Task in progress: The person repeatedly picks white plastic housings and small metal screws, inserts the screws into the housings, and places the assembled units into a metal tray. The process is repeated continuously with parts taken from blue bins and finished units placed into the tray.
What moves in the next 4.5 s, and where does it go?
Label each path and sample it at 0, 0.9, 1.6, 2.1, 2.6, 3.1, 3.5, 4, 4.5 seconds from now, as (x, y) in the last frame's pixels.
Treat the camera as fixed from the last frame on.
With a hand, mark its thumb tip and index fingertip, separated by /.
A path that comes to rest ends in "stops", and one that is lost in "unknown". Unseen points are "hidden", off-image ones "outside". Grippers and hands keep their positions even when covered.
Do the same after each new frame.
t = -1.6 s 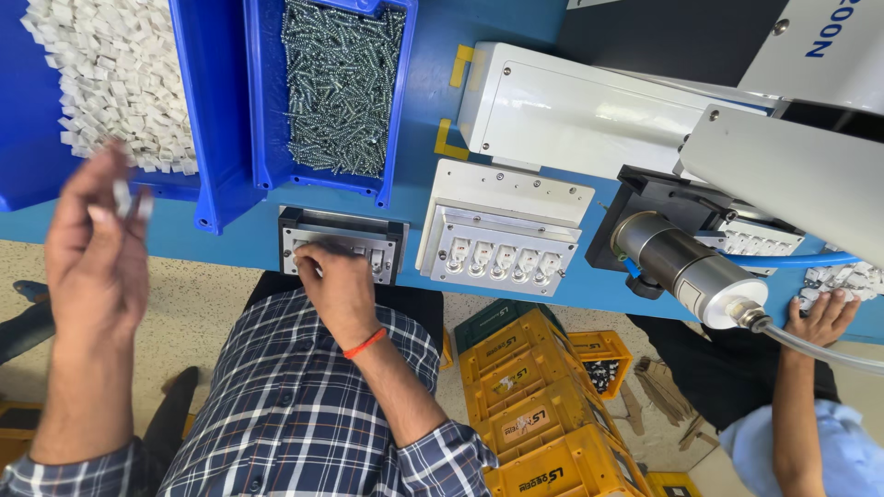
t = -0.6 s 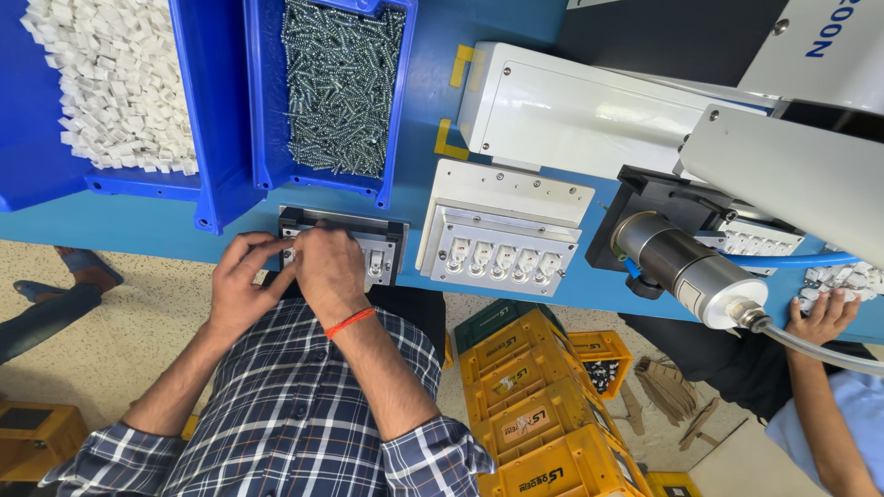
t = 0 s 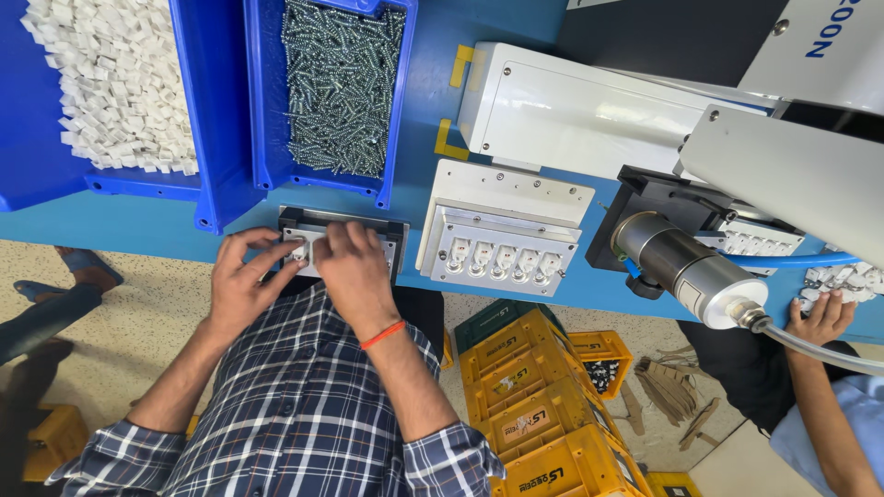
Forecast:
five-slot metal tray: (340, 257) (340, 257) (340, 257) (333, 263) (586, 306) hidden hidden hidden hidden
five-slot metal tray: (503, 258) (503, 258) (503, 258) (503, 258) (503, 258) (510, 265) (525, 287) (316, 292) (341, 262)
five-slot metal tray: hidden hidden hidden hidden hidden hidden hidden (507, 277) (510, 260)
bunch of white plastic housings: (300, 251) (276, 275) (18, 243) hidden hidden hidden hidden hidden hidden
left hand: (297, 267)/(292, 244) (253, 272)/(276, 264) (10, 228)/(21, 226) (4, 222)/(36, 228) (468, 324)/(477, 262) (505, 268)/(523, 243) (506, 278)/(525, 259) (320, 324)/(318, 265) (341, 292)/(350, 237)
right hand: (327, 257)/(327, 247) (375, 266)/(369, 251) (156, 293)/(134, 272) (316, 257)/(303, 224) (582, 316)/(583, 289) (681, 307)/(699, 291) (644, 289)/(664, 267) (498, 297)/(501, 239) (489, 312)/(543, 249)

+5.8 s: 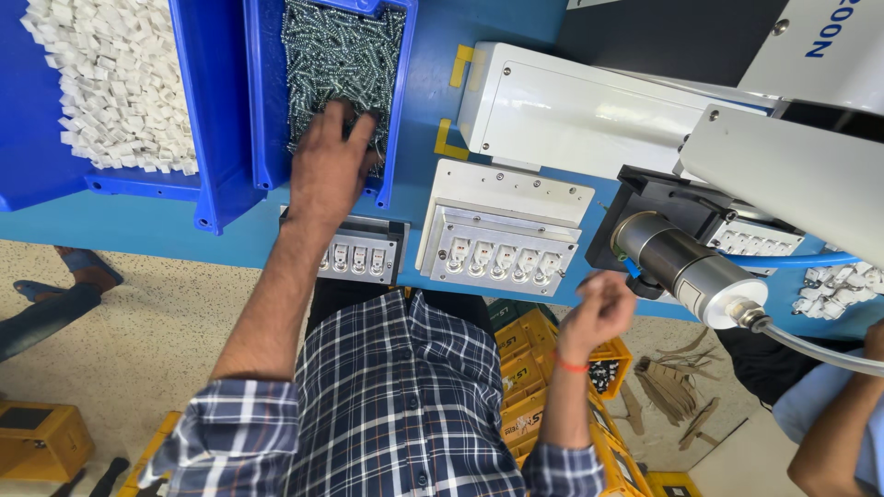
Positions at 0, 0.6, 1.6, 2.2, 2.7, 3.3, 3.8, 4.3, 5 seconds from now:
bunch of small metal screws: hidden (336, 154) (309, 280) (293, 304) (299, 305) (297, 312) (319, 314) (274, 271) (265, 266)
left hand: (373, 153)/(372, 117) (320, 145)/(320, 137) (299, 265)/(326, 257) (283, 295)/(306, 284) (293, 300)/(321, 292) (316, 314)/(330, 308) (321, 297)/(297, 327) (280, 275)/(292, 296) (266, 265)/(281, 288)
right hand: (598, 281)/(607, 276) (527, 337)/(530, 330) (317, 339)/(328, 319) (295, 333)/(302, 317) (299, 337)/(306, 319) (331, 320)/(335, 312) (346, 309)/(348, 305) (363, 273)/(362, 265) (370, 274)/(378, 266)

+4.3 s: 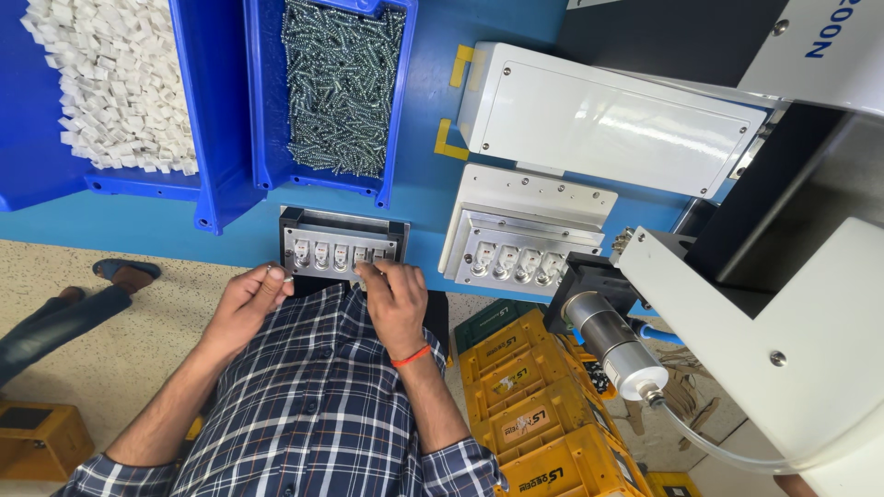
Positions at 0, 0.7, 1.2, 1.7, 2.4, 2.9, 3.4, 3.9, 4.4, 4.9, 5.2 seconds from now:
bunch of small metal screws: (274, 269) (265, 265) (269, 266) (307, 285) (296, 280) (286, 283) (276, 287) (270, 283) (264, 279) (264, 280) (271, 289)
left hand: (279, 273)/(292, 294) (265, 264)/(281, 287) (266, 264)/(282, 288) (305, 281)/(314, 295) (307, 286)/(312, 291) (325, 306)/(332, 294) (276, 302)/(294, 279) (290, 312)/(297, 272) (268, 281)/(271, 263) (266, 291)/(273, 269) (272, 300)/(277, 282)
right hand: (364, 272)/(362, 264) (370, 273)/(378, 265) (377, 272)/(386, 266) (344, 295)/(355, 272) (361, 271)/(360, 262) (326, 304)/(328, 293) (343, 271)/(342, 259) (295, 309)/(288, 296) (312, 295)/(317, 283) (325, 265)/(322, 253) (280, 298)/(284, 282)

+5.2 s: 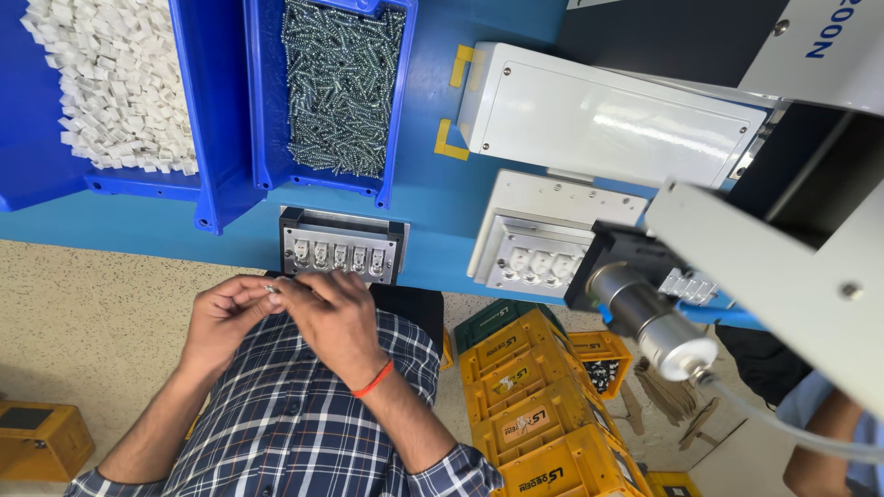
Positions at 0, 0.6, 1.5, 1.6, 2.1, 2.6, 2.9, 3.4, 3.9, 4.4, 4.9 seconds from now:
bunch of small metal screws: (271, 290) (275, 293) (243, 289) (241, 294) (243, 300) (246, 278) (226, 282) hidden hidden hidden hidden
bunch of small white plastic caps: hidden hidden hidden hidden hidden hidden hidden hidden hidden (138, 130) (96, 125)
left hand: (272, 301)/(277, 283) (273, 299)/(263, 289) (250, 293)/(252, 286) (245, 300)/(250, 297) (246, 309)/(249, 301) (243, 284)/(244, 275) (224, 286)/(230, 276) (240, 203)/(185, 138) (196, 129)/(181, 115) (132, 103)/(162, 96) (91, 111)/(112, 86)
right hand: (280, 300)/(283, 284) (277, 299)/(287, 291) (260, 312)/(263, 300) (262, 317)/(262, 306) (257, 322)/(261, 313) (297, 275)/(300, 266) (300, 262)/(299, 254) (308, 284)/(330, 282) (351, 321)/(366, 316) (344, 324)/(359, 315) (288, 338)/(305, 309)

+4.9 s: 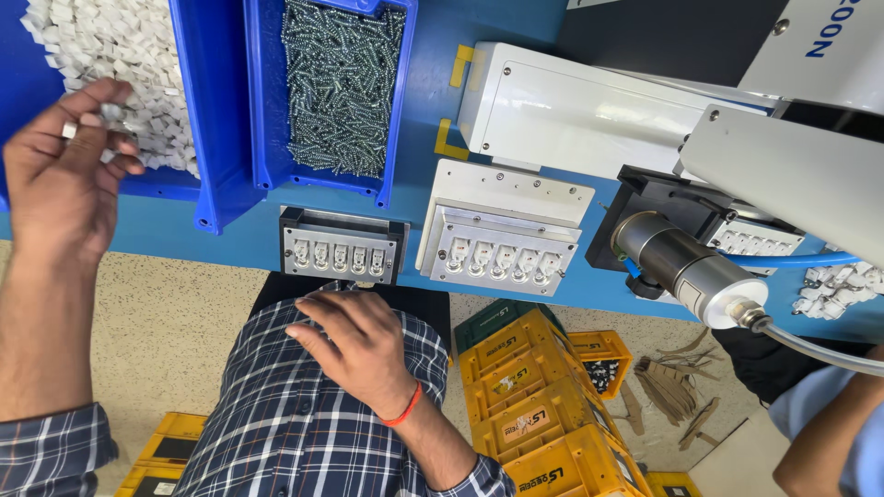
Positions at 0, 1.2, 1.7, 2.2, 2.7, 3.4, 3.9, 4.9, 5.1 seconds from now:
bunch of small white plastic caps: (99, 124) (226, 313) (103, 162) (174, 253) (279, 288) hidden hidden hidden (301, 290)
left hand: (95, 111)/(116, 86) (214, 300)/(248, 274) (81, 139)/(110, 140) (170, 251)/(179, 242) (282, 296)/(299, 284) (320, 289)/(338, 295) (281, 275)/(311, 269) (294, 285)/(311, 311) (298, 276)/(324, 294)
right hand: (288, 337)/(305, 308) (256, 337)/(260, 316) (386, 273)/(384, 261) (378, 265)/(379, 254) (375, 262)/(377, 251) (334, 299)/(335, 285) (357, 265)/(359, 254) (296, 307)/(306, 294) (321, 288)/(323, 272)

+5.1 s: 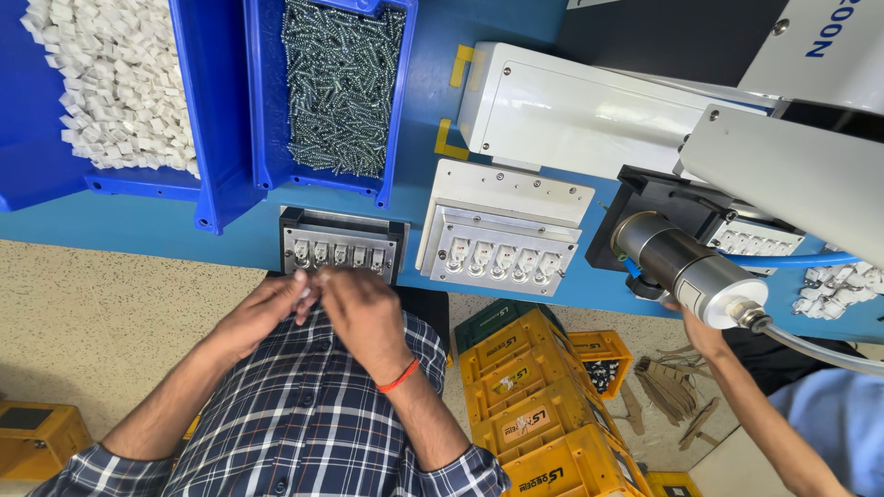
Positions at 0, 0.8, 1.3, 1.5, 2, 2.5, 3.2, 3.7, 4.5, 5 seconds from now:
bunch of small white plastic caps: (303, 289) (272, 280) (269, 283) (281, 289) (256, 284) (256, 290) (79, 183) hidden hidden hidden
white plastic housing: (301, 251) (301, 251) (301, 251) (301, 251) (301, 251) (301, 251) hidden hidden (257, 259) hidden
left hand: (300, 275)/(325, 292) (264, 268)/(288, 272) (285, 279)/(295, 269) (281, 281)/(303, 266) (253, 274)/(276, 261) (241, 281)/(275, 249) (92, 204)/(58, 137) (206, 255)/(209, 242) (275, 277)/(267, 247) (330, 277)/(325, 253)
right hand: (323, 286)/(325, 270) (341, 255)/(338, 249) (294, 295)/(291, 275) (319, 270)/(317, 260) (322, 255)/(319, 250) (272, 289)/(263, 273) (305, 256)/(296, 246) (300, 251)/(298, 245) (310, 277)/(318, 262) (361, 277)/(366, 262)

